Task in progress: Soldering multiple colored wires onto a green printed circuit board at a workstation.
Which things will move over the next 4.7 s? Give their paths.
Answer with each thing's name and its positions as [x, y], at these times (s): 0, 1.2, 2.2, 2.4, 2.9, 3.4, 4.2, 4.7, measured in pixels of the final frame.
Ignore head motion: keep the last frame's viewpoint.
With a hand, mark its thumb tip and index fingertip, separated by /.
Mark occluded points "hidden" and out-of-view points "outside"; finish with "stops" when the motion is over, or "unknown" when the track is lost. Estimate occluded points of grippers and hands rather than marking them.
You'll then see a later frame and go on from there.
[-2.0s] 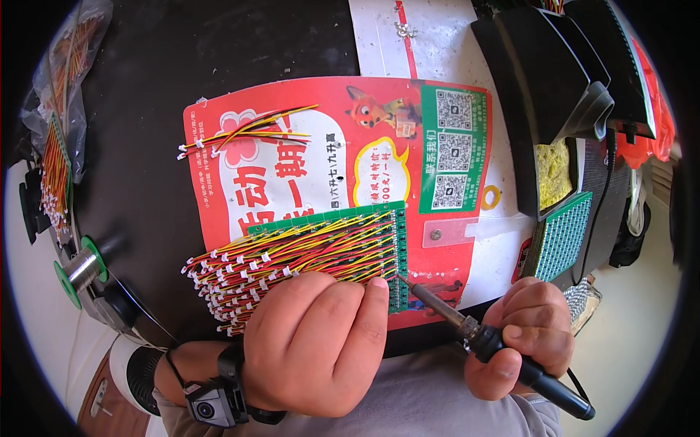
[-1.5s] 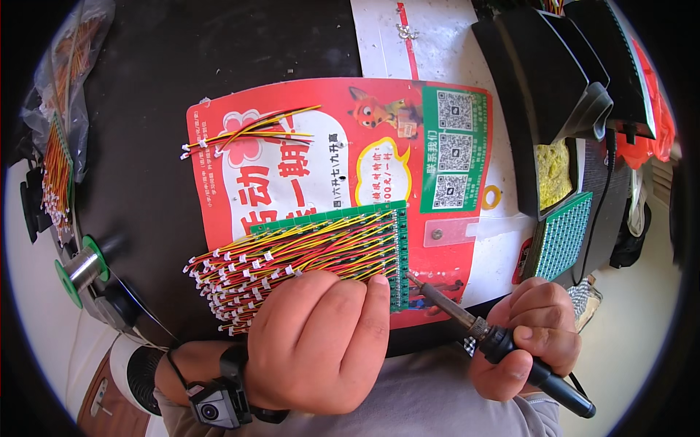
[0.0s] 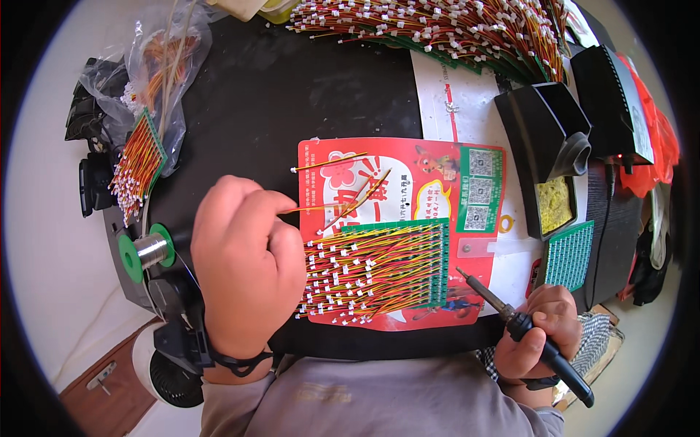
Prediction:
black-handled soldering iron: [521, 327] [512, 332] [501, 329] [506, 332] [510, 331] [501, 324] stops
green circuit board with rows of wires: [383, 268] [383, 268] [383, 268] [383, 268] [386, 255] stops
red-yellow-black wire with white connector: [310, 208] [416, 304] [411, 282] [411, 283] [414, 283] [408, 281] stops
left hand: [267, 222]/[282, 204] [414, 311]/[431, 296] [408, 294]/[423, 278] stops
right hand: [519, 331]/[539, 319] [501, 340]/[527, 326] [485, 336]/[516, 324] [485, 340]/[517, 327] [513, 347]/[527, 327] [484, 336]/[517, 320] [505, 344]/[521, 324] [482, 338]/[518, 322]

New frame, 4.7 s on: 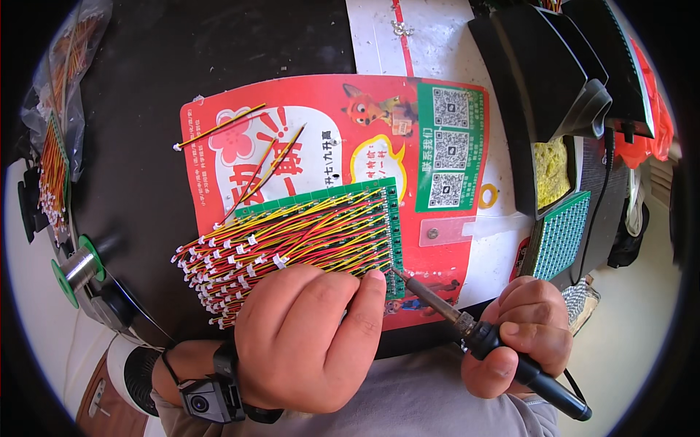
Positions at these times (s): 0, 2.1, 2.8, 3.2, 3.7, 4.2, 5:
black-handled soldering iron: [485, 340] [501, 339] [497, 342] [497, 341] [495, 339] [486, 344] [481, 343]
red-yellow-black wire with white connector: [220, 126] [324, 319] [413, 302] [403, 302] [400, 299] [358, 279] [357, 277]
left hand: [351, 292]/[371, 275] [286, 299]/[289, 297] [367, 324]/[390, 304] [354, 319]/[375, 301] [355, 312]/[379, 300] [354, 296]/[368, 286] unknown
right hand: [458, 358]/[505, 332] [492, 354]/[520, 329] [482, 360]/[517, 334] [481, 365]/[517, 335] [480, 361]/[517, 332] [489, 371]/[509, 340] [482, 371]/[503, 337]

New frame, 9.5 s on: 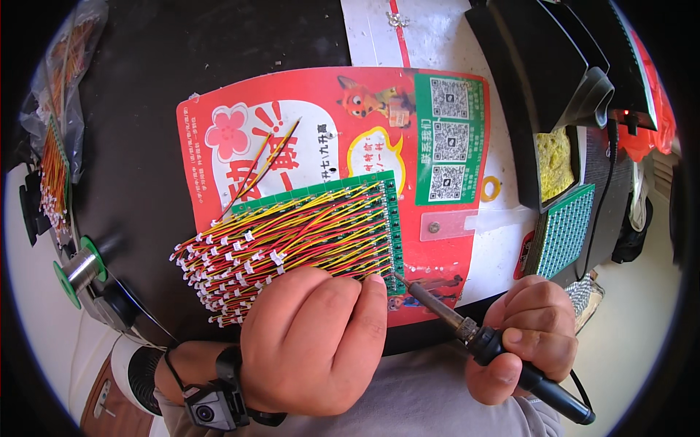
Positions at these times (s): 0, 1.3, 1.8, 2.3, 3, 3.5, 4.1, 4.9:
black-handled soldering iron: [487, 345] [617, 286] [619, 184] [589, 305] [483, 314] [495, 307] [484, 312] [522, 320]
red-yellow-black wire with white connector: [262, 172] [268, 138] [259, 147] [291, 222] [342, 304] [388, 327] [367, 314] [355, 284]
left hand: [360, 303]/[366, 283] [239, 141]/[230, 140] [235, 170]/[237, 135] [279, 277]/[279, 236] [360, 344]/[338, 313] [375, 354]/[378, 341] [378, 358]/[383, 338] [345, 308]/[364, 301]
right hand: [490, 372]/[511, 341] [600, 321]/[629, 284] [576, 205]/[637, 195] [529, 308]/[597, 340] [362, 343]/[420, 385] [380, 332]/[432, 378] [385, 334]/[426, 378] [477, 419]/[537, 320]

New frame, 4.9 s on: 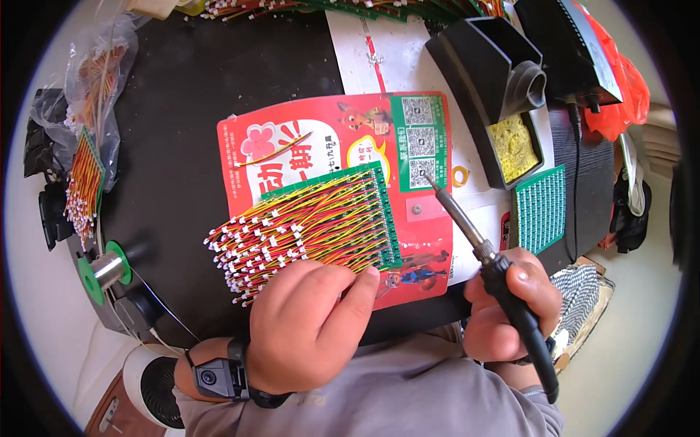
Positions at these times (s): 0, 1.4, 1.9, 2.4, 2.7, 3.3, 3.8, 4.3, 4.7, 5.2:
black-handled soldering iron: [498, 273] [470, 305] [471, 303] [476, 308] [479, 303] [470, 303] [481, 309] [482, 306] [475, 305] [470, 303]
left hand: [351, 288]/[366, 275] [359, 277]/[375, 259] [356, 279]/[374, 261] [355, 276]/[374, 258] [364, 287]/[370, 261] [357, 277]/[373, 260] [360, 275]/[374, 259] [369, 286]/[373, 265] [371, 286]/[375, 270] [374, 288]/[375, 272]
right hand: [479, 374]/[510, 270] [452, 332]/[485, 296] [464, 330]/[491, 294] [473, 337]/[500, 298] [478, 332]/[496, 294] [460, 329]/[485, 295] [482, 340]/[501, 301] [487, 331]/[504, 295] [476, 331]/[496, 295] [466, 328]/[490, 294]

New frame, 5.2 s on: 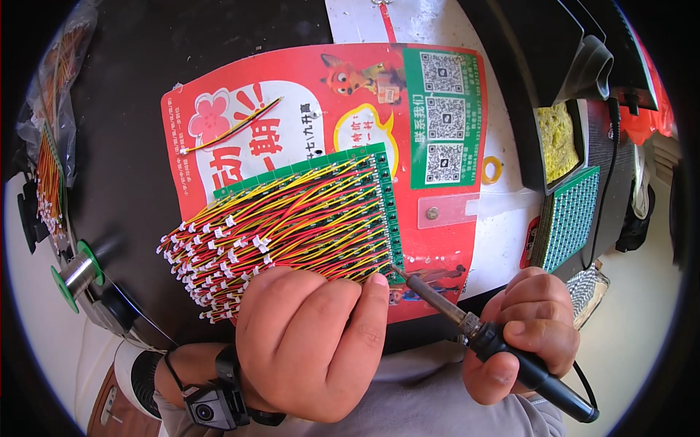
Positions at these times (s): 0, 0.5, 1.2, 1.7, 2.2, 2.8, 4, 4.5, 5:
black-handled soldering iron: [489, 341] [488, 340] [498, 350] [484, 345] [496, 346] [489, 343] [487, 340] [548, 336] [655, 183]
left hand: [367, 303]/[370, 287] [364, 303]/[370, 284] [356, 291]/[373, 281] [366, 304]/[368, 283] [366, 302]/[368, 281] [361, 304]/[365, 278] [363, 303]/[364, 281] [355, 285]/[366, 281] [356, 292]/[369, 279]
right hand: [480, 375]/[513, 329] [482, 371]/[514, 325] [504, 392]/[525, 342] [473, 381]/[506, 335] [491, 382]/[515, 335] [488, 374]/[513, 332] [492, 369]/[515, 328] [536, 390]/[570, 321] [608, 197]/[661, 182]

